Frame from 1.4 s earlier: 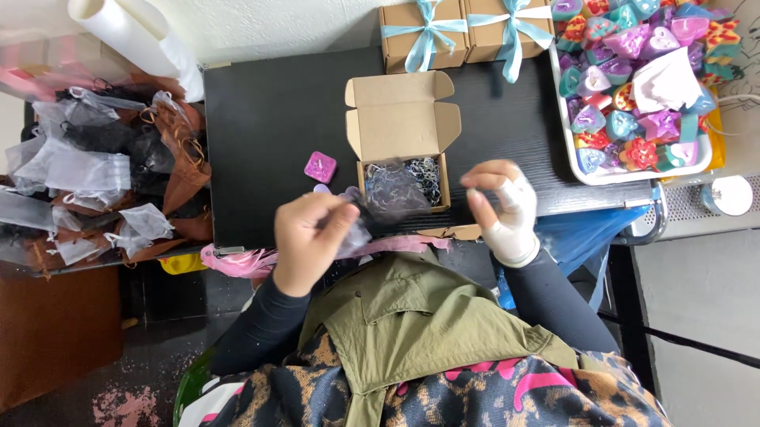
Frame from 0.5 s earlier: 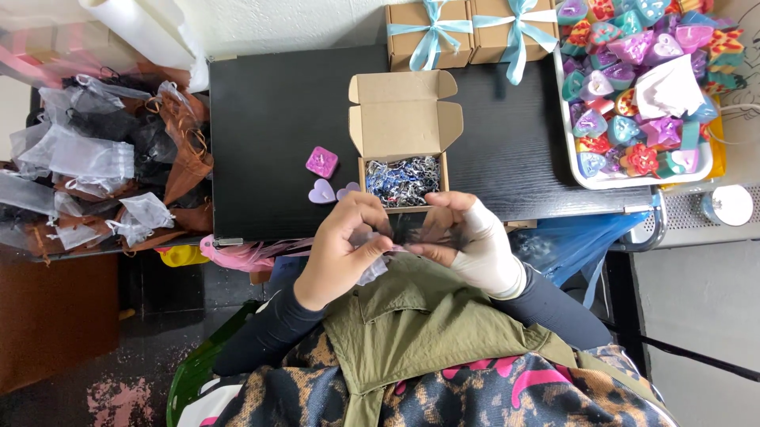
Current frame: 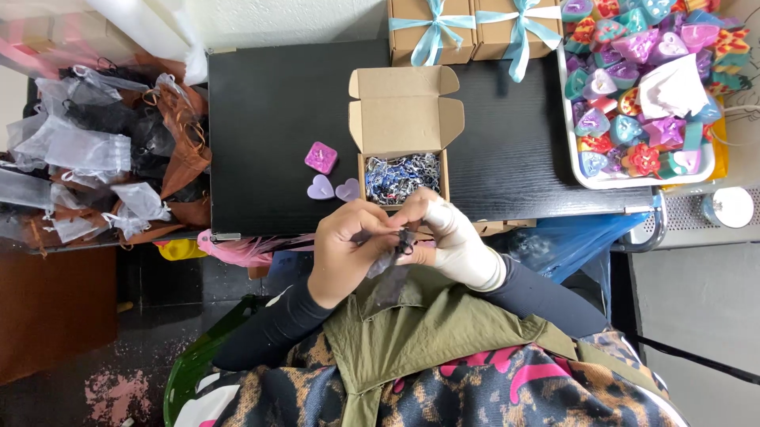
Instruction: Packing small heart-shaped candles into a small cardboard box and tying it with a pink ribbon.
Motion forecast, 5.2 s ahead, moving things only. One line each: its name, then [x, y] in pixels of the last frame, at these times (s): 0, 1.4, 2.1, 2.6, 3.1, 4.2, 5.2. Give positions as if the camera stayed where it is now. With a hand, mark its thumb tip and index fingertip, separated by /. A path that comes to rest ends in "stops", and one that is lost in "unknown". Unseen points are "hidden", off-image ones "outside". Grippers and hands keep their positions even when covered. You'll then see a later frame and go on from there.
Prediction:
magenta square candle: [321, 157] hidden hidden [387, 202] [409, 231] [423, 275] [423, 243]
black organza bag: [397, 259] [310, 232] [322, 227] [354, 224] [389, 230] [421, 262] [425, 236]
white organza bag: [379, 263] hidden hidden hidden hidden [380, 292] [390, 285]
left hand: [397, 241]/[388, 237] [335, 247]/[327, 227] [339, 236]/[330, 215] [365, 237]/[359, 210] [400, 248]/[395, 212] [398, 264]/[426, 248] [394, 225]/[424, 228]
right hand: [397, 260]/[391, 226] [315, 163]/[287, 152] [353, 145]/[331, 134] [389, 238]/[369, 181] [404, 269]/[396, 212] [437, 278]/[446, 255] [493, 236]/[502, 228]

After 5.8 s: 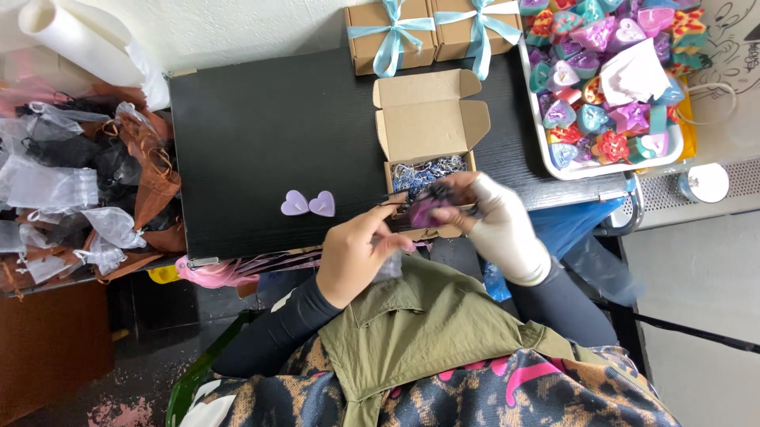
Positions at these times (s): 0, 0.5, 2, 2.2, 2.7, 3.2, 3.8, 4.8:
magenta square candle: [426, 213] [454, 192] [441, 187] stops
lavender heart candle: [294, 204] [294, 204] [288, 205] [347, 233] [416, 232] [384, 251] [412, 241] [393, 247]
black organza bag: [427, 208] [455, 186] [445, 179] stops
white organza bag: [387, 263] hidden [290, 257] [325, 282] [372, 263] [367, 243] [380, 250] [396, 252]
left hand: [412, 240]/[400, 201] [399, 213]/[398, 205] [308, 218]/[287, 190] [355, 250]/[343, 207] [401, 253]/[369, 174] [371, 211]/[342, 172] [363, 221]/[386, 222] [404, 258]/[414, 231]
right hand: [437, 215]/[440, 184] [456, 189]/[460, 167] [442, 215]/[442, 184] [440, 209]/[434, 198] [434, 246]/[403, 189] [389, 283]/[384, 222] [414, 258]/[408, 229] [409, 245]/[416, 231]

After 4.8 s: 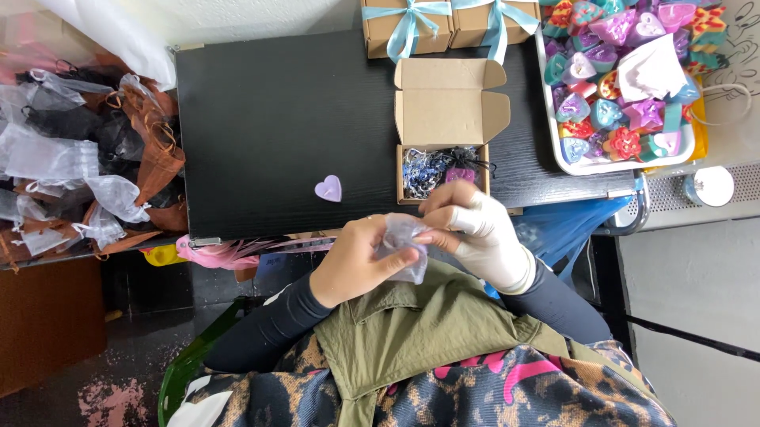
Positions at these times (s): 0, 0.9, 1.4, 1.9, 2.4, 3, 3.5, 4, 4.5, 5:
lavender heart candle: [404, 243] [405, 245] [412, 244] [411, 247] [404, 241] [402, 236] [406, 256] [404, 254] [413, 257] [413, 249]
white organza bag: [405, 248] [402, 245] [413, 235] [407, 238] [408, 234] [408, 232] [405, 254] [405, 254] [415, 257] [413, 252]
left hand: [413, 255]/[423, 228] [393, 221]/[405, 231] [409, 270]/[418, 230] [407, 259]/[419, 224] [415, 262]/[426, 237] [410, 252]/[409, 225] [366, 207]/[404, 204] [369, 223]/[411, 211] [381, 238]/[428, 221] [395, 259]/[422, 211]
right hand: [418, 242]/[426, 228] [422, 220]/[425, 207] [425, 215]/[433, 200] [414, 231]/[429, 214] [425, 221]/[431, 215] [431, 234]/[442, 230] [433, 261]/[449, 258] [432, 251]/[445, 246] [468, 254]/[471, 245] [427, 261]/[410, 205]

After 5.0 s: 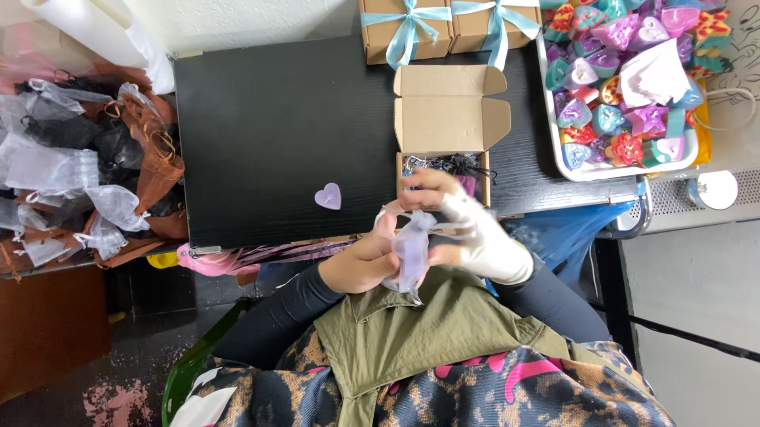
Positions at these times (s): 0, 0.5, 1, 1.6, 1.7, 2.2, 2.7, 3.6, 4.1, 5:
lavender heart candle: [411, 248] [454, 219] [424, 173] [414, 176] [413, 176] [420, 172] stops
lavender heart candle: [328, 197] [328, 197] [328, 197] [328, 197] [328, 197] [328, 197] [388, 222] [408, 248] [436, 240] [431, 233]
white organza bag: [411, 251] [455, 222] [422, 169] [411, 174] [411, 174] [418, 169] stops
white organza bag: hidden hidden [340, 208] [338, 209] [337, 209] [320, 214] [297, 220] [364, 221] [385, 215] [387, 239]
left hand: [394, 258]/[421, 210] [415, 239]/[412, 209] [405, 215]/[416, 202] [401, 219]/[415, 208] [401, 219]/[414, 208] [358, 208]/[330, 170] [402, 241]/[386, 195] [355, 225]/[330, 165] [360, 207]/[338, 160] [384, 230]/[390, 233]
right hand: [426, 260]/[409, 204] [447, 235]/[447, 208] [422, 175]/[442, 156] [408, 176]/[423, 143] [408, 177]/[422, 141] [445, 193]/[483, 148] [443, 220]/[444, 200] [414, 279]/[390, 238] [439, 271]/[417, 229] [431, 276]/[430, 206]

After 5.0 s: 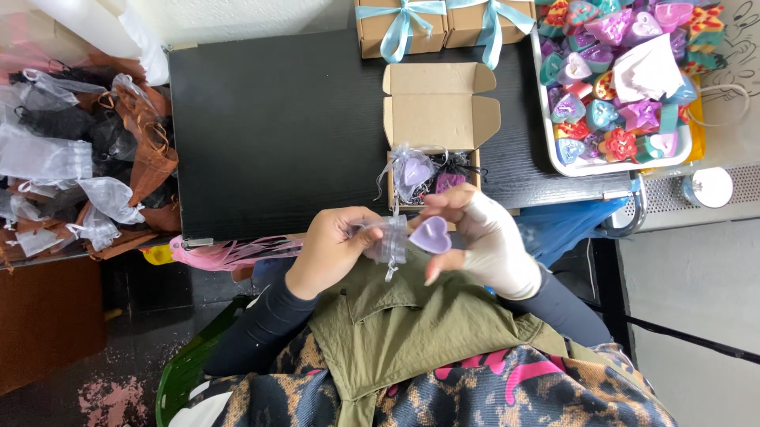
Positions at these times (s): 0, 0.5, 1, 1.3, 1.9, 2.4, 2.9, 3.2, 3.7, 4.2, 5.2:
lavender heart candle: [430, 235] [424, 233] [428, 229] [423, 229] [420, 231] [416, 235] [397, 242] [393, 234] [371, 238] [394, 230] [418, 188]
white organza bag: [385, 240] [390, 235] [388, 230] [398, 232] [407, 230] [402, 240] [398, 238] [396, 231] [374, 231] [392, 226] [415, 184]
left hand: [382, 230]/[388, 234] [378, 226]/[393, 223] [380, 224]/[385, 219] [394, 229]/[396, 218] [395, 231]/[403, 200] [400, 246]/[420, 234] [396, 235]/[419, 219] [394, 218]/[403, 210] [357, 190]/[367, 192] [367, 191]/[374, 187] [412, 214]/[400, 208]
right hand: [430, 277]/[428, 208] [418, 275]/[421, 210] [421, 275]/[426, 207] [417, 272]/[420, 204] [418, 268]/[420, 204] [428, 276]/[423, 220] [421, 256]/[427, 242] [403, 266]/[408, 247] [412, 266]/[430, 249] [390, 258]/[399, 211] [421, 196]/[435, 173]

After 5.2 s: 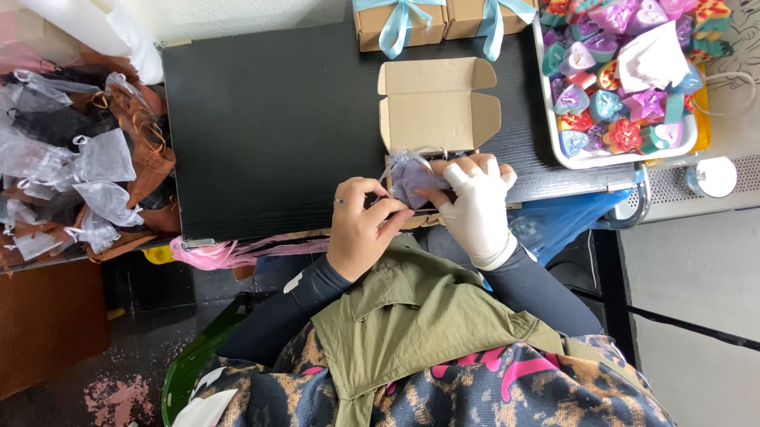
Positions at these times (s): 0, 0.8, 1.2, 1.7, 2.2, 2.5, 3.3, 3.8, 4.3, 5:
open small cardboard box: [430, 149] [430, 149] [430, 149] [430, 149] [430, 149] [430, 149] [416, 201] [413, 208] [409, 218] [411, 219]
magenta square candle: [452, 188] [452, 188] [452, 188] [452, 188] [452, 188] [452, 188] [434, 221] [434, 218] hidden hidden
lavender heart candle: [413, 184] [418, 196] [418, 196] [418, 196] [418, 196] [418, 196] [400, 221] [401, 218] [396, 215] hidden
black organza bag: [455, 179] [455, 179] [455, 179] [455, 179] [455, 179] [455, 179] [438, 214] [437, 213] [438, 218] hidden
white organza bag: [411, 169] [411, 169] [411, 169] [411, 169] [411, 169] [411, 169] [384, 196] [385, 197] hidden hidden
white organza bag: [411, 180] [421, 187] [421, 187] [421, 187] [421, 187] [421, 187] [402, 210] [402, 210] [397, 215] hidden
left hand: [408, 210]/[396, 205] [406, 195]/[397, 193] [415, 235]/[393, 213] [413, 222]/[398, 214] [407, 236]/[389, 210] [414, 234]/[363, 141] [401, 248]/[361, 165] [400, 245]/[360, 175] [385, 239]/[362, 176] [396, 247]/[376, 198]
right hand: [417, 192]/[431, 168] [453, 201]/[468, 195] [438, 220]/[448, 214] [463, 216]/[474, 202] [454, 229]/[458, 208] [523, 182]/[512, 147] [466, 235]/[457, 148] [453, 230]/[460, 149] [444, 281]/[469, 168] [461, 235]/[455, 175]

